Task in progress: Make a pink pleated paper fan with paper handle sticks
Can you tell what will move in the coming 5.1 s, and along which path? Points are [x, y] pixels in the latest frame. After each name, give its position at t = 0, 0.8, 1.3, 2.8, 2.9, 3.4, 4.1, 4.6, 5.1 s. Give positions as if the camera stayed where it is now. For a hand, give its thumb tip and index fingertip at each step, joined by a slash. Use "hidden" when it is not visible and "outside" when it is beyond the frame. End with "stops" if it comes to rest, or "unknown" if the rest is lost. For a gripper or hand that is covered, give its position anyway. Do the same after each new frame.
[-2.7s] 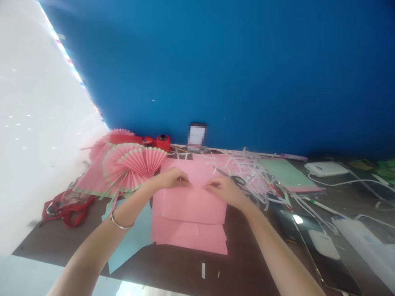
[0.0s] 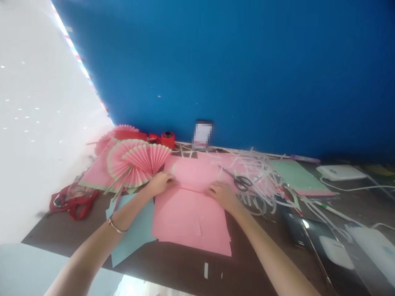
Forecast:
pink paper sheet with pleats and green edges: [195, 177] [196, 177] [196, 177] [195, 178] [196, 178] [197, 189] [196, 176] stops
left hand: [180, 182]/[172, 185] [178, 184]/[170, 184] [181, 193]/[191, 191] [171, 188]/[180, 184] [172, 186]/[180, 184] [176, 174]/[178, 176] [170, 177]/[174, 178] [168, 183]/[170, 184] [180, 180]/[178, 179]
right hand: [205, 188]/[212, 195] [206, 188]/[214, 193] [206, 189]/[207, 188] [222, 199]/[212, 193] [222, 197]/[212, 193] [222, 181]/[220, 184] [216, 187]/[215, 191] [216, 191]/[215, 195] [208, 188]/[210, 188]

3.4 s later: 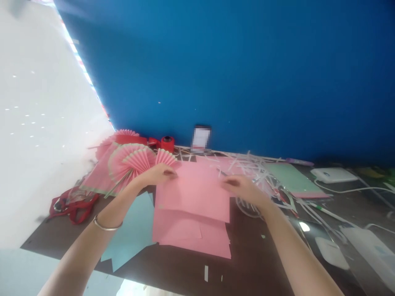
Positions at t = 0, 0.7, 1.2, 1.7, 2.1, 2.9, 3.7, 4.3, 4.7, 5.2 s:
pink paper sheet with pleats and green edges: [196, 192] [195, 180] [195, 181] [195, 181] [197, 184] [197, 199] [197, 207] [201, 178] [194, 188] [194, 187]
left hand: [176, 177]/[178, 179] [170, 181]/[173, 181] [168, 186]/[169, 187] [180, 183]/[177, 182] [183, 185]/[184, 186] [192, 191]/[194, 194] [183, 189]/[182, 190] [173, 177]/[182, 175] [171, 194]/[178, 193] [183, 194]/[181, 197]
right hand: [221, 184]/[219, 187] [215, 190]/[214, 194] [215, 194]/[214, 198] [207, 191]/[209, 191] [211, 193]/[210, 191] [203, 194]/[200, 199] [218, 196]/[218, 203] [231, 191]/[223, 189] [213, 200]/[207, 198] [203, 198]/[198, 197]

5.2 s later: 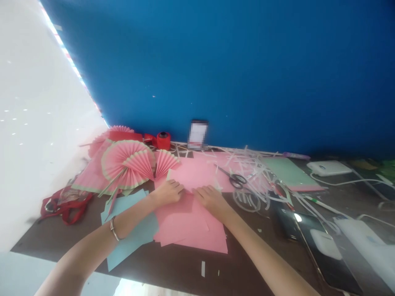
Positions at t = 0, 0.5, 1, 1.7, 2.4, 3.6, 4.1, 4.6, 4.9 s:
left hand: [180, 191]/[178, 193] [179, 187]/[179, 188] [177, 182]/[172, 187] [174, 186]/[181, 184] [174, 195]/[187, 188] [173, 181]/[179, 182] [176, 183]/[177, 185] [164, 184]/[171, 186] [163, 188]/[165, 192]
right hand: [200, 194]/[195, 193] [197, 191]/[198, 194] [200, 185]/[207, 192] [199, 186]/[207, 193] [189, 206]/[193, 187] [218, 189]/[213, 190] [213, 189]/[211, 192] [212, 191]/[211, 195] [215, 194]/[213, 198]

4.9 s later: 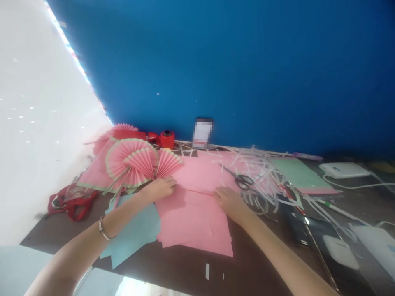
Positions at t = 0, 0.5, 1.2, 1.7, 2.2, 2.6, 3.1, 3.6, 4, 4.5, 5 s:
pink paper sheet with pleats and green edges: [196, 185] [196, 186] [193, 192] [195, 199] [194, 200] [196, 198] [196, 195] [193, 198] [197, 199] [199, 196] [201, 195]
left hand: [166, 188]/[169, 191] [179, 186]/[177, 184] [181, 189]/[182, 191] [192, 195]/[193, 195] [191, 195]/[187, 195] [183, 190]/[181, 188] [176, 185]/[175, 184] [180, 189]/[182, 190] [195, 191]/[193, 196] [192, 186]/[193, 191] [198, 189]/[196, 191]
right hand: [219, 195]/[217, 199] [210, 192]/[213, 195] [200, 195]/[199, 194] [200, 195]/[199, 199] [202, 195]/[200, 200] [211, 194]/[211, 199] [223, 190]/[222, 197] [207, 194]/[207, 198] [205, 193]/[205, 200] [213, 191]/[211, 196] [215, 190]/[214, 195]

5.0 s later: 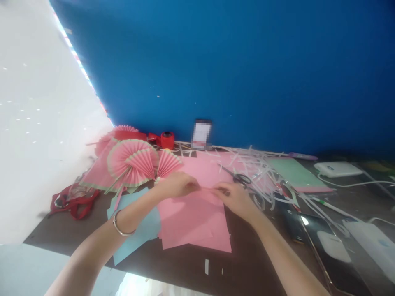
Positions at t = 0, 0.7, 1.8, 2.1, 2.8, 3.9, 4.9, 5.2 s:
pink paper sheet with pleats and green edges: [199, 193] [199, 193] [198, 196] [194, 198] [196, 180] [193, 185] stops
left hand: [197, 187]/[195, 189] [201, 190]/[203, 193] [192, 193]/[191, 197] [178, 192]/[180, 194] [168, 182]/[172, 183] [181, 190]/[182, 191] [176, 178]/[170, 180] [175, 178]/[169, 179]
right hand: [213, 188]/[212, 193] [216, 189]/[215, 190] [220, 188]/[218, 191] [219, 188]/[217, 189] [224, 190]/[219, 190] [200, 192]/[195, 192] [203, 186]/[204, 189] [201, 186]/[207, 189]

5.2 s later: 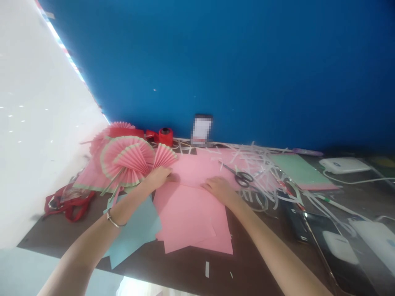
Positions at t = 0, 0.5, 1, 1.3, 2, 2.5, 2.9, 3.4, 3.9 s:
pink paper sheet with pleats and green edges: [192, 182] [193, 183] [192, 184] [193, 184] [194, 185] [195, 186] [197, 187] [195, 190] [194, 185]
left hand: [174, 177]/[168, 178] [174, 186]/[185, 182] [175, 187]/[184, 183] [176, 191]/[185, 183] [184, 199]/[188, 185] [181, 195]/[187, 184] [174, 184]/[180, 182] [181, 182]/[181, 183] [176, 180]/[180, 182]
right hand: [202, 184]/[207, 188] [202, 185]/[207, 188] [194, 189]/[192, 181] [187, 201]/[189, 183] [197, 206]/[204, 184] [209, 206]/[216, 188] [213, 194]/[212, 190] [210, 187]/[209, 191] [211, 187]/[208, 189]

